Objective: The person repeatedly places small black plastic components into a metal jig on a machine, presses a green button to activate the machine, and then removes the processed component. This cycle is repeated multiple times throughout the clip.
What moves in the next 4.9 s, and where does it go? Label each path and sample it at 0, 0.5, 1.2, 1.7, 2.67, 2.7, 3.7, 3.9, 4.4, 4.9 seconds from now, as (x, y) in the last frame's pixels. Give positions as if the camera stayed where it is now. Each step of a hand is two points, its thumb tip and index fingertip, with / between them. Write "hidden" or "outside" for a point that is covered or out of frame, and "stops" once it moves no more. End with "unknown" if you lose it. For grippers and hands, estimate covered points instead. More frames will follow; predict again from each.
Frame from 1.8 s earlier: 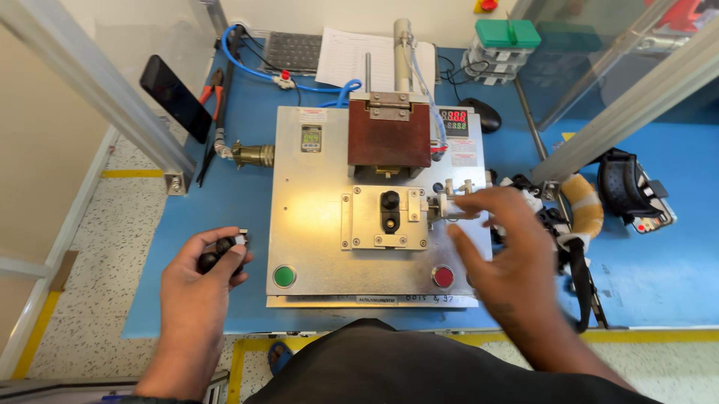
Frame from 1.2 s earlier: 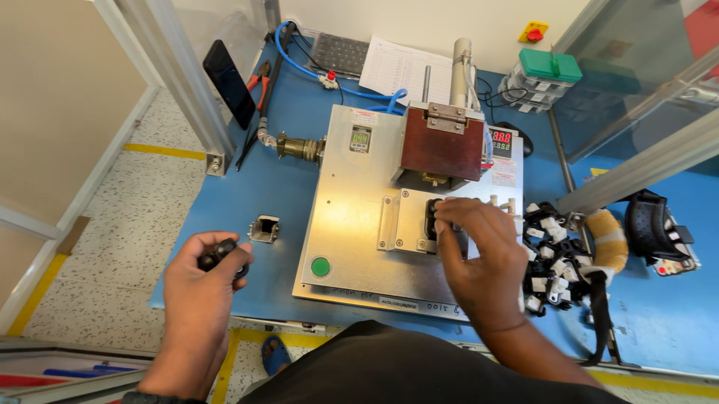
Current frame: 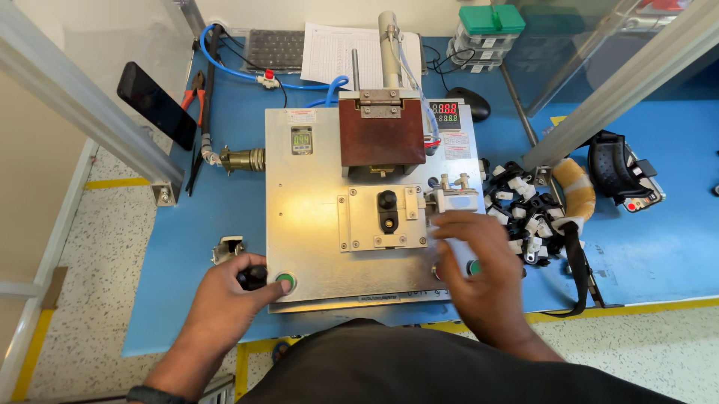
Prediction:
bunch of black plastic components: (252, 276) (237, 278) (216, 273) (352, 208) (221, 269) (223, 271) (245, 286) stops
black plastic component: (388, 211) (388, 211) (388, 211) (388, 211) (241, 240) (241, 241) hidden hidden hidden hidden
left hand: (288, 284)/(279, 274) (273, 285)/(260, 279) (258, 262)/(242, 257) (380, 212)/(366, 186) (229, 227)/(227, 223) (232, 229)/(228, 226) (284, 283)/(270, 276) (288, 282)/(273, 277) (286, 284)/(275, 279) (286, 284)/(274, 283)
right hand: (446, 246)/(445, 235) (470, 266)/(468, 256) (534, 244)/(530, 229) (505, 245)/(512, 241) (467, 274)/(468, 265) (477, 265)/(479, 256) (386, 207)/(398, 192) (382, 207)/(396, 193) (378, 205)/(387, 194) (377, 204)/(387, 192)

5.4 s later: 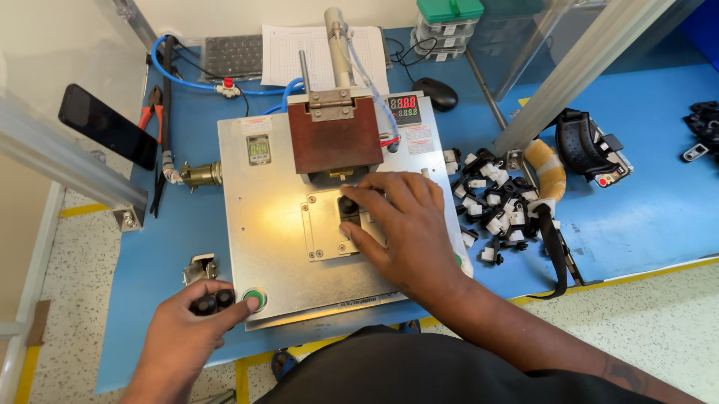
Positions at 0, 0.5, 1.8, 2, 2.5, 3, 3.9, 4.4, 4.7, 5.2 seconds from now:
bunch of black plastic components: (208, 303) (202, 304) (209, 309) (177, 336) hidden hidden hidden hidden hidden hidden
black plastic component: (349, 213) (346, 212) (352, 212) (352, 212) (365, 203) (367, 208) (351, 215) stops
left hand: (258, 300)/(241, 304) (252, 300)/(232, 301) (251, 301)/(233, 309) (212, 319)/(199, 330) outside unknown
right hand: (347, 229)/(348, 189) (343, 228)/(344, 188) (431, 225)/(447, 185) (367, 226)/(370, 197) (371, 200)/(367, 198) (392, 212)/(382, 210) (372, 237)/(361, 227) (448, 262)/(448, 253) (445, 261)/(441, 253) (455, 215)/(432, 203)

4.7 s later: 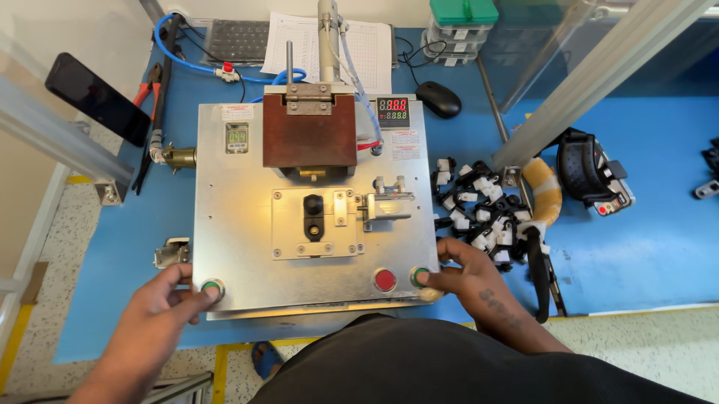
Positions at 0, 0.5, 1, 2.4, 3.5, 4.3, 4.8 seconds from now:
black plastic component: (313, 217) (313, 217) (317, 214) (187, 287) (173, 294) (188, 261) (198, 284)
black plastic component: hidden hidden (428, 194) (340, 215) (325, 212) (317, 215) (314, 216)
left hand: (217, 290)/(212, 281) (261, 239)/(236, 214) (328, 204)/(312, 187) (228, 289)/(225, 279) (185, 284)/(192, 275) (197, 263)/(211, 250) (234, 290)/(234, 281)
right hand: (421, 274)/(420, 265) (444, 226)/(422, 211) (420, 200)/(415, 178) (435, 272)/(443, 270) (326, 222)/(318, 215) (330, 194)/(321, 192) (417, 266)/(431, 248)

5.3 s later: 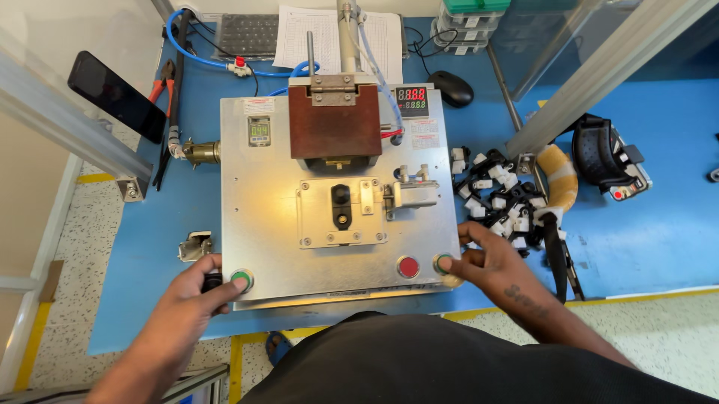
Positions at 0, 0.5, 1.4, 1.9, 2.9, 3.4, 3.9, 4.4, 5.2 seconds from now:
black plastic component: (212, 281) (201, 286) (319, 180) (163, 265) (206, 273) (189, 278) (157, 281) (206, 272) (213, 272)
black plastic component: (342, 206) (342, 206) (344, 203) (188, 257) (219, 272) (214, 275) (174, 271) (225, 264) (228, 270)
black plastic component: hidden hidden (428, 159) (362, 199) (352, 204) (352, 204) (356, 201) (353, 203) (340, 205)
left hand: (246, 280)/(245, 273) (238, 278)/(228, 271) (350, 184)/(339, 169) (186, 246)/(189, 242) (250, 280)/(242, 267) (224, 269)/(223, 258) (194, 265)/(194, 267) (240, 271)/(242, 266) (257, 281)/(252, 270)
right hand: (436, 260)/(444, 247) (446, 234)/(437, 228) (426, 166)/(425, 149) (353, 239)/(343, 205) (442, 259)/(451, 248) (409, 213)/(416, 178) (353, 211)/(344, 206) (355, 202)/(344, 198) (407, 269)/(417, 240)

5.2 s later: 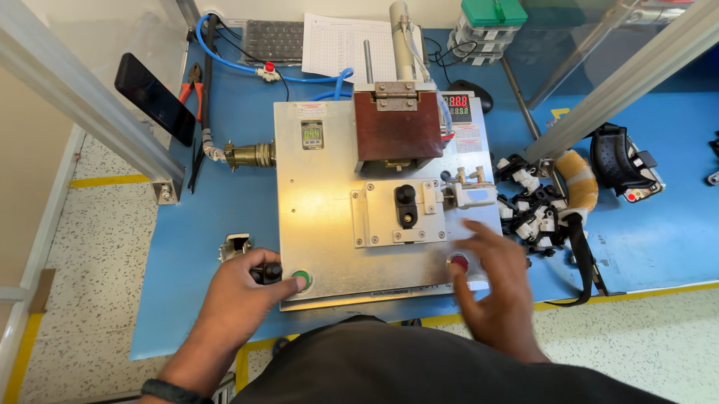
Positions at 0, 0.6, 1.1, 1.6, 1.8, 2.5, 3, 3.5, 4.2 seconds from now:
black plastic component: (257, 274) (241, 279) (244, 276) (380, 190) (366, 167) (221, 301) (247, 277) stops
black plastic component: (273, 272) (256, 274) (258, 267) (392, 189) (379, 163) (234, 290) (264, 276) stops
black plastic component: (406, 206) (406, 206) (406, 206) (404, 211) (402, 185) (255, 292) (255, 287) hidden hidden
black plastic component: hidden hidden (494, 234) (519, 183) (449, 176) (407, 200) (403, 206) stops
left hand: (302, 282)/(293, 272) (289, 282)/(272, 278) (288, 258)/(276, 258) (409, 197)/(393, 177) (402, 172)/(386, 161) (262, 282)/(254, 272) (295, 281)/(267, 270) (300, 282)/(265, 276) (295, 282)/(267, 277)
right hand: (455, 268)/(466, 240) (481, 261)/(476, 253) (488, 241)/(488, 229) (534, 180)/(518, 169) (467, 175)/(456, 152) (416, 253)/(404, 214) (466, 279)/(461, 259) (444, 259)/(433, 224) (412, 294)/(408, 217)

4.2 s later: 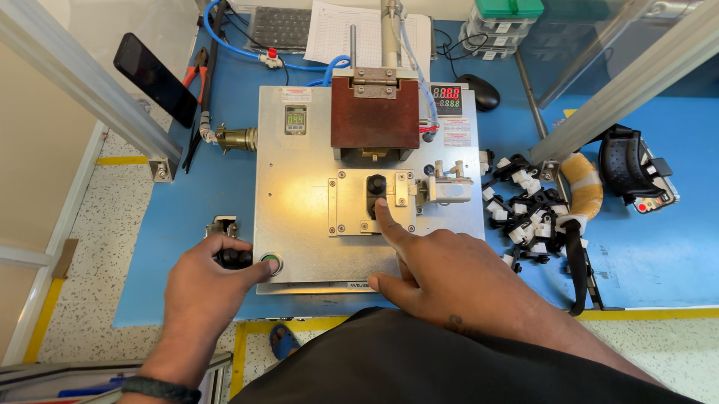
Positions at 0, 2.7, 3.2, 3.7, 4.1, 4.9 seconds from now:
right hand: (376, 286)/(386, 209) (399, 192)/(403, 179) (387, 203)/(391, 184) (391, 215)/(390, 194) (465, 253)/(489, 238) (481, 241)/(485, 228)

